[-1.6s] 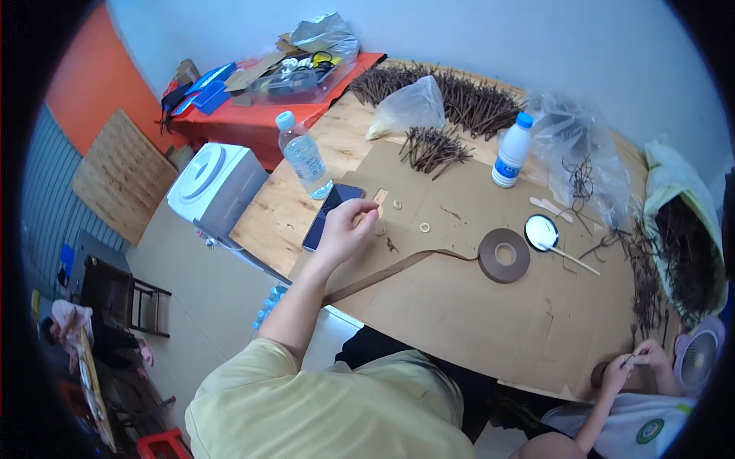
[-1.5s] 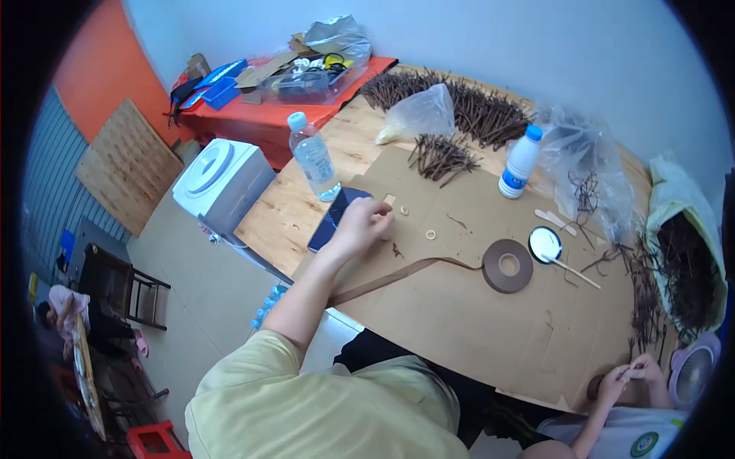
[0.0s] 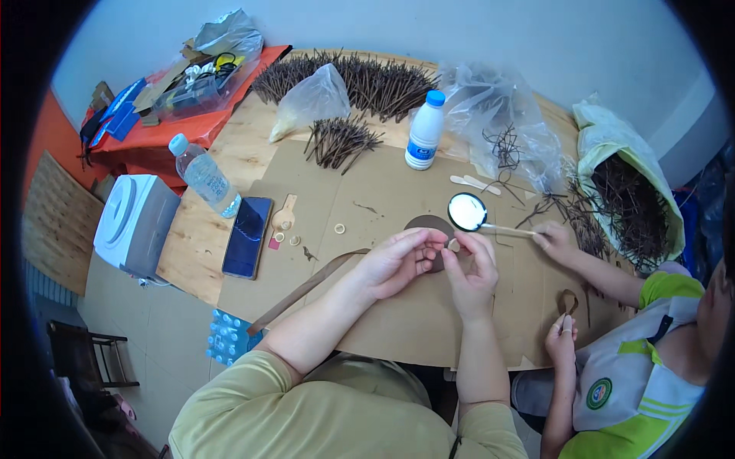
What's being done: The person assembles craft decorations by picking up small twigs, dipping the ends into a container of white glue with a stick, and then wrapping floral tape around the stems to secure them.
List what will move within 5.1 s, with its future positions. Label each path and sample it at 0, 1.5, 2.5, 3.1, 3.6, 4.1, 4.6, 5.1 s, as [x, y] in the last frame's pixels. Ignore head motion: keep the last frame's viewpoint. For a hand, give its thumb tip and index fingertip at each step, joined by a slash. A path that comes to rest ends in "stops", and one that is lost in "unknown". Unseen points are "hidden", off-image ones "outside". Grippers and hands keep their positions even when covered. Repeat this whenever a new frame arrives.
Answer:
latex finger cot: [454, 246] [444, 265] hidden hidden hidden hidden hidden hidden
latex finger cot: [295, 241] [295, 241] [295, 241] [333, 244] [375, 246] [436, 264] [444, 269] [432, 280]
left hand: [425, 232]/[440, 237] [437, 259]/[442, 271] [423, 246]/[466, 258] [319, 222]/[316, 205] [366, 237]/[371, 242] [425, 254]/[429, 260] [423, 261]/[425, 258] [428, 278]/[424, 262]
right hand: [446, 252]/[459, 234] [449, 255]/[447, 255] [427, 266]/[427, 243] [439, 257]/[436, 236] [419, 268]/[420, 245] [428, 276]/[442, 248] [438, 286]/[445, 255] [424, 294]/[426, 264]

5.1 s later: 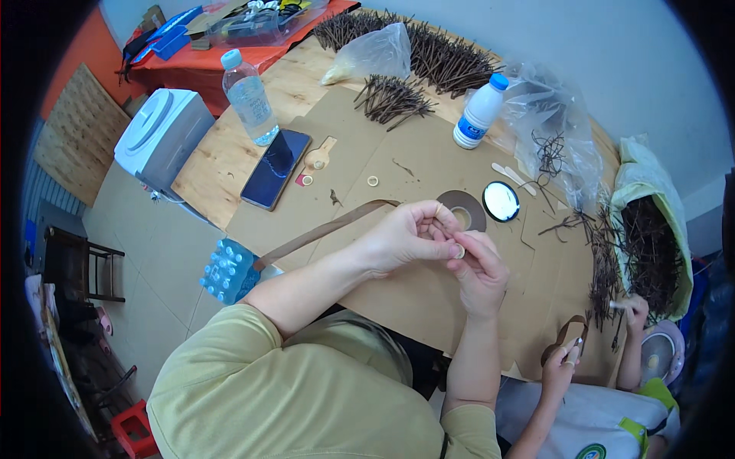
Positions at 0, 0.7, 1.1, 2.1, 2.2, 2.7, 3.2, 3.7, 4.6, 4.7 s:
latex finger cot: [458, 251] [450, 230] [453, 232] [445, 226] [445, 226] [442, 224] [445, 233] [448, 225] [442, 228] [441, 227]
left hand: [455, 248]/[455, 232] [444, 227]/[437, 217] [447, 233]/[439, 227] [440, 221]/[437, 219] [441, 223]/[438, 220] [442, 218]/[431, 217] [445, 235]/[433, 232] [447, 220]/[435, 215] [446, 218]/[437, 206] [447, 217]/[438, 205]
right hand: [446, 264]/[457, 234] [445, 249]/[461, 237] [453, 244]/[461, 239] [446, 240]/[453, 235] [447, 239]/[452, 236] [436, 244]/[443, 240] [449, 244]/[454, 241] [449, 239]/[455, 230] [442, 240]/[446, 239] [437, 249]/[442, 247]

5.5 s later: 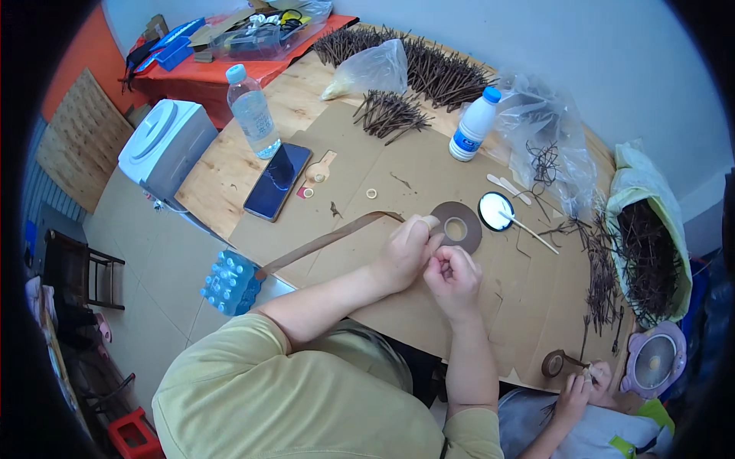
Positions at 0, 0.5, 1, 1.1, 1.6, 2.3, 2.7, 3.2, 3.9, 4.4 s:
latex finger cot: [436, 241] [443, 270] [418, 290] [417, 291] hidden hidden hidden hidden hidden hidden
latex finger cot: [308, 193] [308, 193] [308, 193] [308, 193] [308, 193] [308, 193] [328, 193] [358, 193] [471, 243] [468, 240]
left hand: [443, 236]/[435, 223] [457, 276]/[448, 213] [429, 304]/[461, 223] [425, 308]/[462, 229] [441, 235]/[439, 203] [439, 222]/[429, 209] [338, 193]/[331, 183] [353, 191]/[356, 193] [448, 230]/[456, 233] [457, 239]/[461, 239]
right hand: [433, 259]/[439, 258] [442, 253]/[435, 248] [430, 283]/[427, 278] [426, 282]/[426, 278] [424, 264]/[428, 250] [420, 259]/[424, 257] [438, 253]/[440, 251] [439, 257]/[442, 252] [471, 252]/[476, 242] [477, 250]/[471, 242]

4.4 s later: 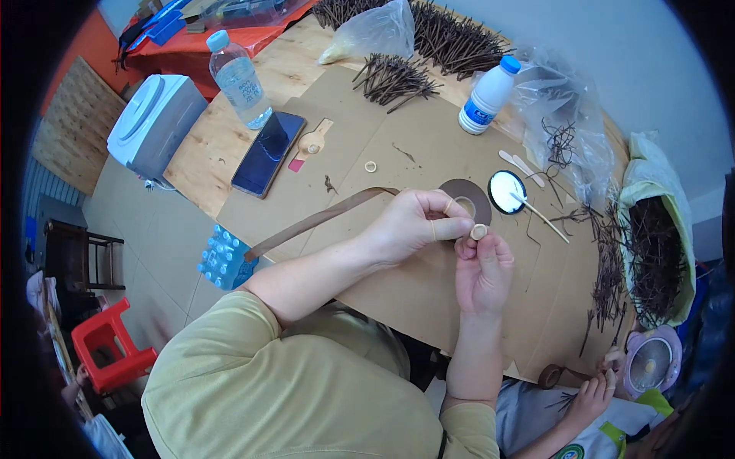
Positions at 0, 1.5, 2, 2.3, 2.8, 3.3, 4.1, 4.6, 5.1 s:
latex finger cot: [479, 232] [463, 235] [478, 212] [476, 218] [463, 232] [465, 232] [466, 237] [488, 238] [473, 226]
left hand: [467, 228]/[471, 227] [465, 226]/[462, 229] [466, 231]/[465, 213] [455, 229]/[464, 215] [454, 221]/[453, 218] [455, 225]/[460, 215] [437, 222]/[443, 215] [448, 239]/[450, 233] [453, 224]/[455, 215]
right hand: [487, 240]/[481, 231] [480, 236]/[464, 242] [498, 241]/[473, 205] [466, 261]/[473, 206] [447, 240]/[458, 225] [454, 240]/[463, 226] [454, 243]/[463, 229] [478, 238]/[483, 231] [492, 236]/[474, 224]

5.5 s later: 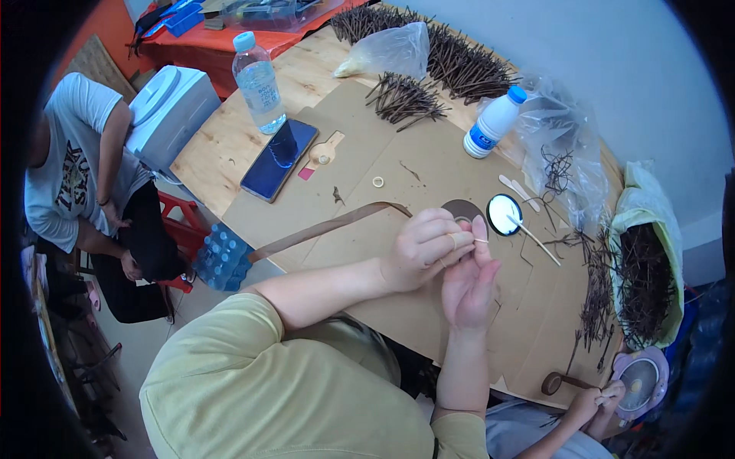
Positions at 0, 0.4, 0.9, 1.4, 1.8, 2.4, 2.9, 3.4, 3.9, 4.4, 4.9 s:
latex finger cot: [378, 181] [378, 181] [378, 181] [378, 181] [404, 198] [453, 233] [461, 244] [469, 244] [465, 246] [473, 260] [473, 267]
left hand: [466, 252]/[470, 237] [464, 244]/[465, 235] [464, 276]/[464, 270] [475, 269]/[479, 260] [382, 183]/[379, 175] [445, 221]/[453, 234] [453, 232]/[461, 247] [459, 247]/[463, 239] [457, 251]/[457, 247] [461, 271]/[457, 265] [461, 278]/[463, 269]
right hand: [501, 261]/[472, 222] [497, 265]/[469, 218] [496, 272]/[476, 219] [482, 274]/[481, 220] [503, 254]/[510, 219] [461, 250]/[494, 219] [462, 251]/[496, 222] [466, 253]/[508, 225] [465, 253]/[508, 227] [469, 261]/[524, 246] [475, 263]/[532, 249]

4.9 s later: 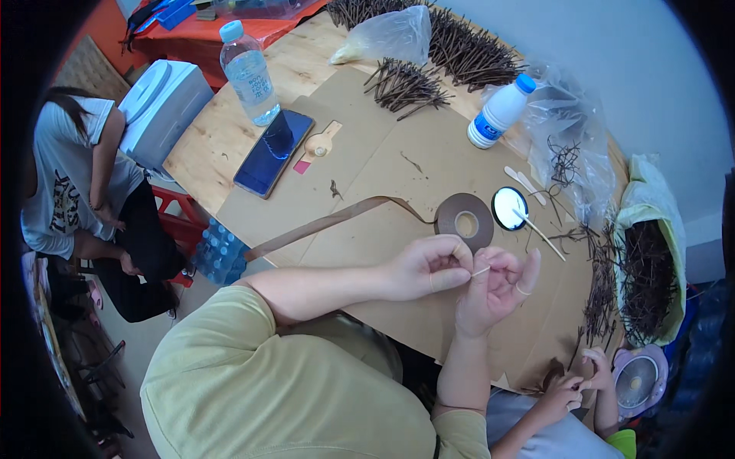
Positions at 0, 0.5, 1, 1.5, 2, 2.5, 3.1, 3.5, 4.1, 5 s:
latex finger cot: [319, 150] [319, 150] [319, 150] [319, 150] [319, 150] [342, 156] [373, 163] [472, 242] [483, 240] [475, 239]
left hand: [465, 279]/[467, 269] [462, 293]/[481, 272] [464, 268]/[474, 259] [468, 279]/[472, 273] [475, 277]/[482, 274] [319, 153]/[315, 146] [369, 167]/[367, 170] [462, 230]/[469, 237] [462, 206]/[479, 212] [468, 239]/[474, 206]
right hand: [480, 263]/[540, 250] [467, 278]/[529, 243] [496, 255]/[461, 214] [506, 251]/[498, 218] [490, 247]/[520, 228] [502, 245]/[519, 229] [476, 252]/[507, 232] [460, 252]/[501, 232] [476, 251]/[525, 228] [479, 247]/[514, 224]

